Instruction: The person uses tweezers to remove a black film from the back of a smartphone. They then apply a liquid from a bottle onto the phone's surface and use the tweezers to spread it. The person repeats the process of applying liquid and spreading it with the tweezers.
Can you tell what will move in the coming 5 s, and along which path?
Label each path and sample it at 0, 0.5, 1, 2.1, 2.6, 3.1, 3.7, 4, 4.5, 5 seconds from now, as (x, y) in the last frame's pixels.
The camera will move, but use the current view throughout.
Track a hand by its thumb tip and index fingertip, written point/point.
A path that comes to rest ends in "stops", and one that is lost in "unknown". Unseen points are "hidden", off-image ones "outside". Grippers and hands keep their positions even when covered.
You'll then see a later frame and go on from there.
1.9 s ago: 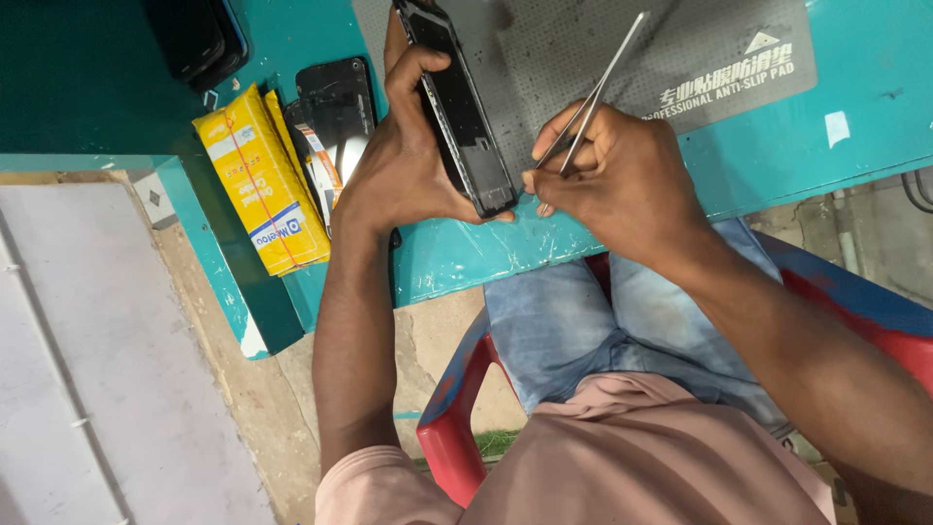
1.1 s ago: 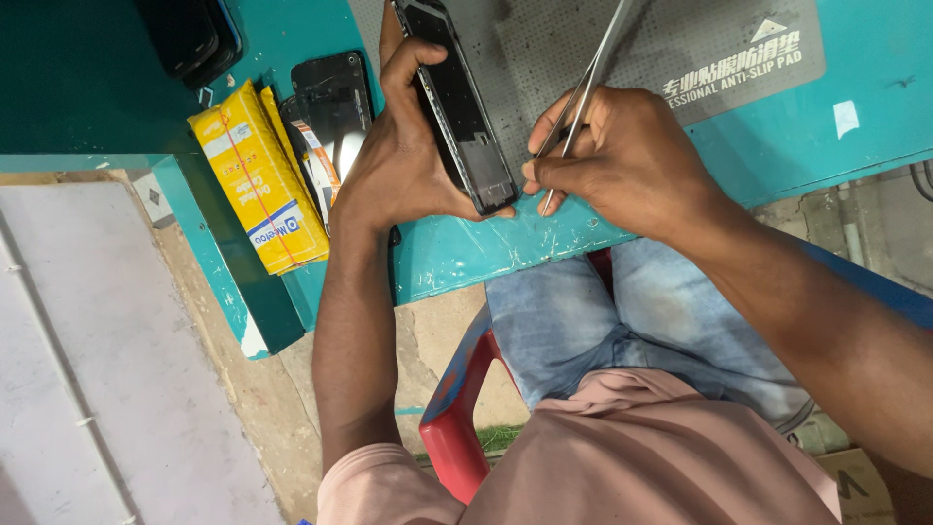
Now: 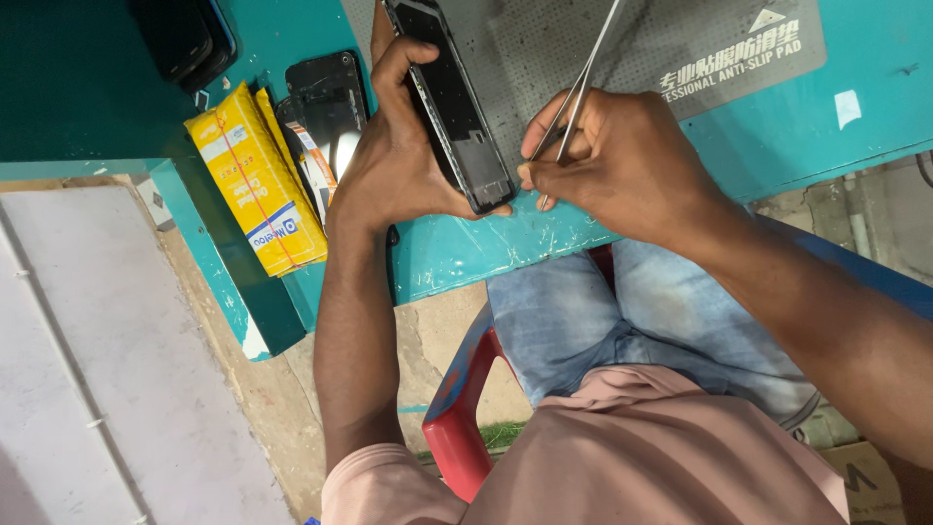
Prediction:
black and grey smartphone frame: (452, 99) (446, 96) (391, 72) (417, 104) (385, 126) (385, 115) (395, 110) (396, 111) (398, 114) (402, 108)
metal tweezers: (583, 79) (638, 85) (646, 61) (655, 72) (638, 19) outside outside (485, 2) (482, 10) (476, 16)
left hand: (503, 209)/(418, 46) (506, 213)/(414, 43) (489, 153)/(359, 61) (472, 203)/(349, 104) (463, 187)/(330, 158) (468, 162)/(338, 137) (477, 163)/(354, 126) stops
right hand: (530, 169)/(529, 146) (548, 159)/(559, 134) (542, 121)/(557, 90) (544, 124)/(558, 101) (517, 88)/(533, 68) (454, 44)/(464, 11) (454, 50)/(467, 17) (455, 52)/(469, 19) (464, 51)/(471, 19) (465, 53)/(469, 26)

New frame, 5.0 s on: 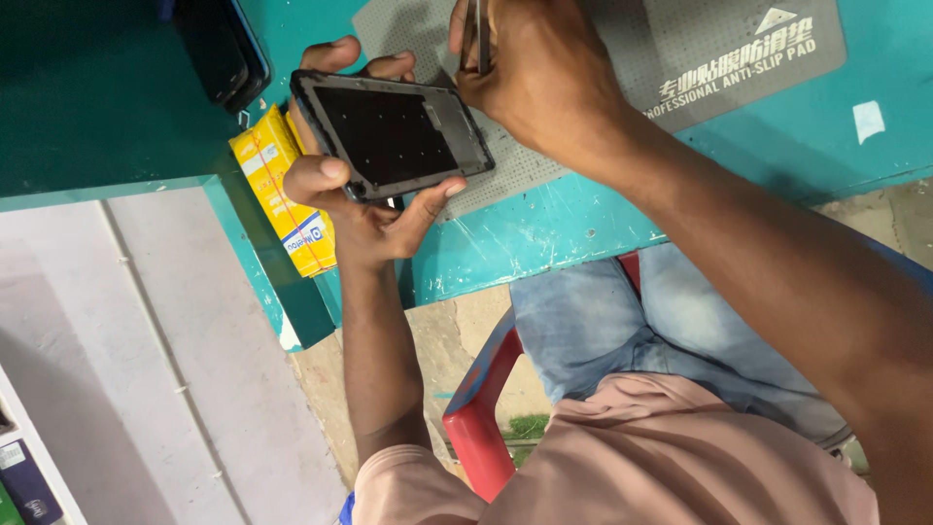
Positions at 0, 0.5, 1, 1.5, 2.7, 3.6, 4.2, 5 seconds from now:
black and grey smartphone frame: (394, 134) (398, 134) (398, 125) (395, 116) (395, 119) (394, 128) (366, 139) (350, 167)
metal tweezers: (478, 32) (481, 37) (491, 38) (499, 43) (525, 53) (543, 78) (611, 57) (620, 80)
left hand: (475, 181)/(343, 155) (474, 180)/(347, 150) (473, 166)/(344, 137) (468, 158)/(338, 129) (471, 159)/(342, 139) (467, 165)/(341, 144) (449, 169)/(314, 174) (301, 224)/(297, 139)
right hand: (470, 68)/(470, 44) (476, 84)/(476, 66) (483, 98)/(486, 79) (486, 105)/(486, 89) (503, 128)/(503, 100) (493, 131)/(500, 99) (541, 125)/(559, 88) (629, 16)/outside

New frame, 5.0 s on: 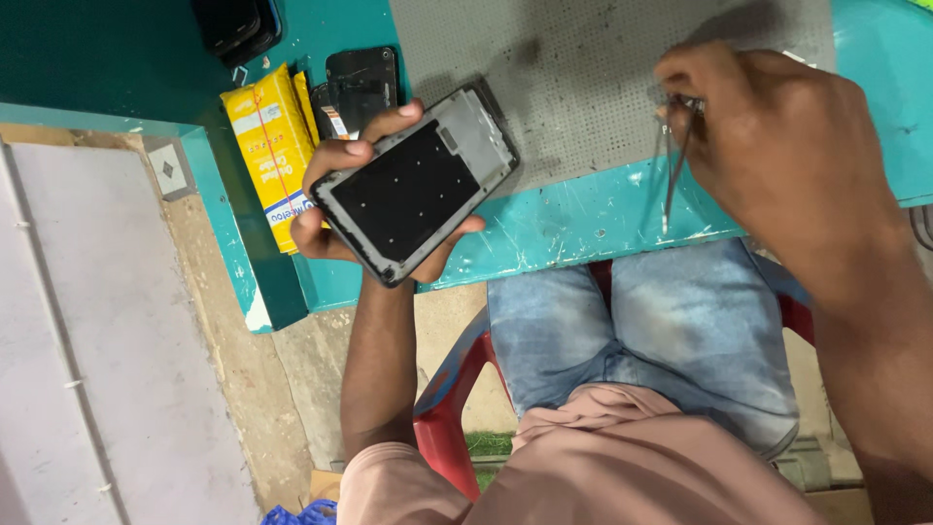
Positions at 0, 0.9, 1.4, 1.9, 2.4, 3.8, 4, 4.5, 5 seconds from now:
black and grey smartphone frame: (415, 184) (433, 235) (442, 294) (440, 297) (417, 294) (444, 281) (441, 276) (431, 269) (429, 271)
metal tweezers: (675, 153) (599, 149) stops
green and black toothbrush: hidden hidden (639, 365) (626, 348) (578, 398) (590, 336) (591, 342) (599, 353) (689, 353)
left hand: (361, 230)/(364, 149) (368, 266)/(448, 162) (388, 297)/(468, 264) (405, 310)/(461, 264) (396, 331)/(445, 256) (413, 317)/(476, 246) (406, 297)/(463, 240) (402, 292)/(447, 236) (393, 279)/(441, 232)
right hand: (682, 107)/(681, 84) (761, 248)/(750, 243) (586, 338)/(562, 344) (586, 331)/(565, 336) (551, 371)/(537, 378) (536, 356)/(538, 353) (534, 329)/(524, 337) (529, 327)/(516, 338) (627, 339)/(625, 343)

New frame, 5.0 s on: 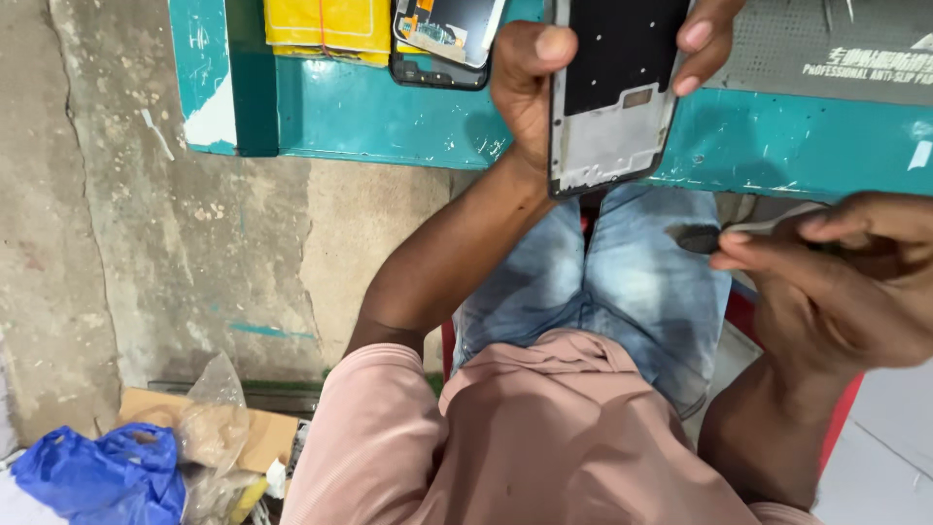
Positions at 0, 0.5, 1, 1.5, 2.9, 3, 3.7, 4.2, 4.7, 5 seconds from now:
black and grey smartphone frame: (620, 66) (640, 76) (655, 68) (658, 66) (652, 87) (657, 87) (716, 137) (725, 164) (727, 169) (726, 150)
green and black toothbrush: (809, 241) (785, 198) (738, 210) (778, 185) (771, 243) (767, 244) (737, 264) (727, 267) (711, 271) (690, 270)
left hand: (553, 64)/(674, 10) (577, 71)/(680, 31) (586, 104)/(700, 29) (583, 122)/(712, 29) (554, 133)/(719, 58) (550, 151)/(696, 76) (543, 213)/(682, 95) (541, 240)/(826, 99) (553, 237)/(811, 105) (556, 231)/(792, 108)
right hand: (713, 234)/(734, 230) (683, 183)/(708, 172) (653, 216)/(686, 196) (675, 179)/(707, 161) (705, 226)/(734, 228) (701, 231)/(730, 229) (641, 293)/(681, 265) (628, 298)/(666, 271) (617, 302)/(655, 277) (604, 287)/(639, 278)

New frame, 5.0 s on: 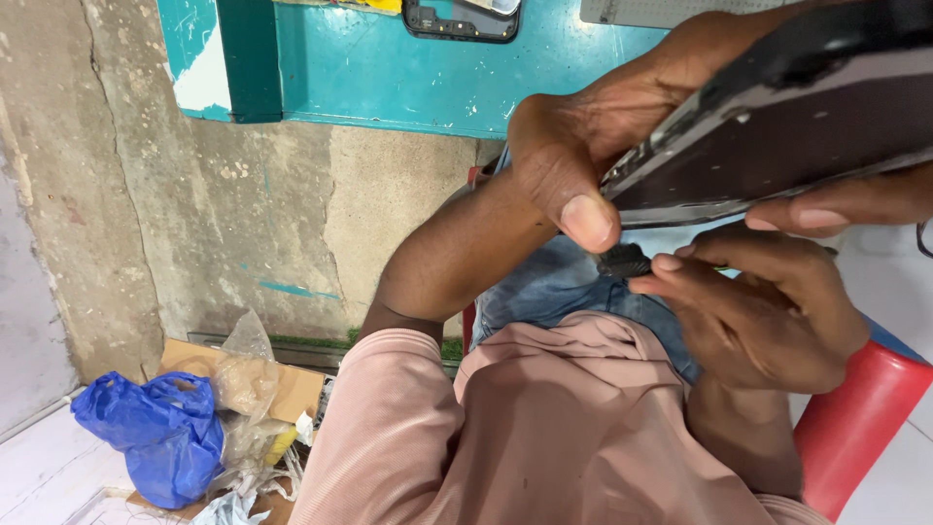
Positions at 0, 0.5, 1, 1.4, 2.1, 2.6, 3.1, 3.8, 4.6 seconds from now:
black and grey smartphone frame: (780, 124) (796, 145) (775, 88) (720, 72) (712, 55) (707, 25) (708, 9) (706, 3) outside
green and black toothbrush: (722, 262) (693, 273) (675, 255) (690, 268) hidden hidden hidden hidden hidden
left hand: (571, 213)/(874, 72) (584, 234)/outside (597, 204)/(873, 55) (583, 143)/(835, 20) (533, 88)/(707, 9) (539, 60)/(705, 7) (554, 31)/(714, 21) outside outside
right hand: (622, 275)/(662, 268) (617, 260)/(634, 257) (626, 229)/(630, 220) (592, 239)/(613, 221) (772, 122)/(759, 154) (780, 109)/(762, 139) (795, 101)/(766, 137) (820, 115)/(799, 149) outside

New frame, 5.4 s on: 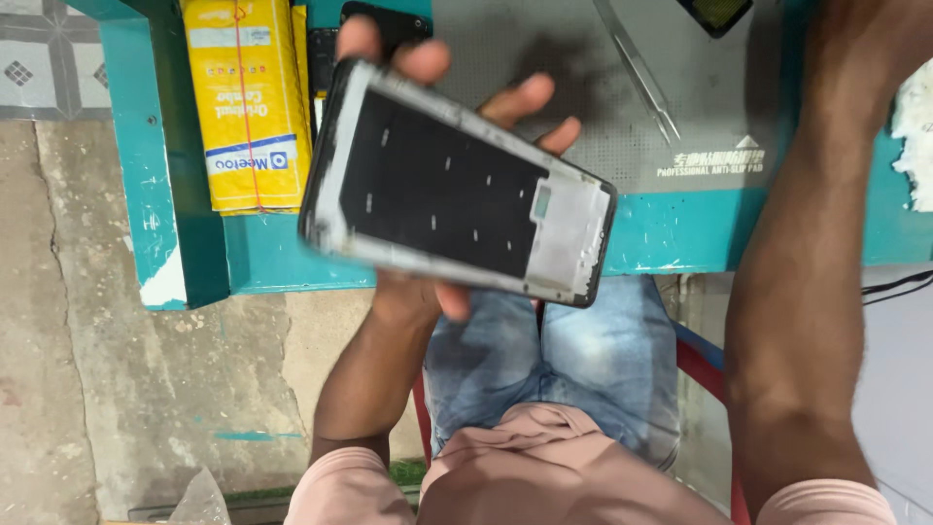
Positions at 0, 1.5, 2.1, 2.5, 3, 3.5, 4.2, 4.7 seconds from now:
black and grey smartphone frame: (459, 187) (466, 372) (466, 373) (463, 372) (465, 370) (461, 370) (460, 371) (472, 379)
left hand: (428, 302)/(411, 56) (553, 471)/(337, 367) (561, 472)/(333, 368) (557, 465)/(332, 364) (553, 471)/(335, 362) (538, 470)/(327, 366) (542, 466)/(329, 367) (556, 463)/(348, 371)
right hand: outside (780, 229)/(813, 243) (769, 234)/(803, 254) (779, 237)/(802, 252) (766, 236)/(794, 256) (766, 240)/(786, 256) (762, 242)/(781, 262) (779, 241)/(794, 256)

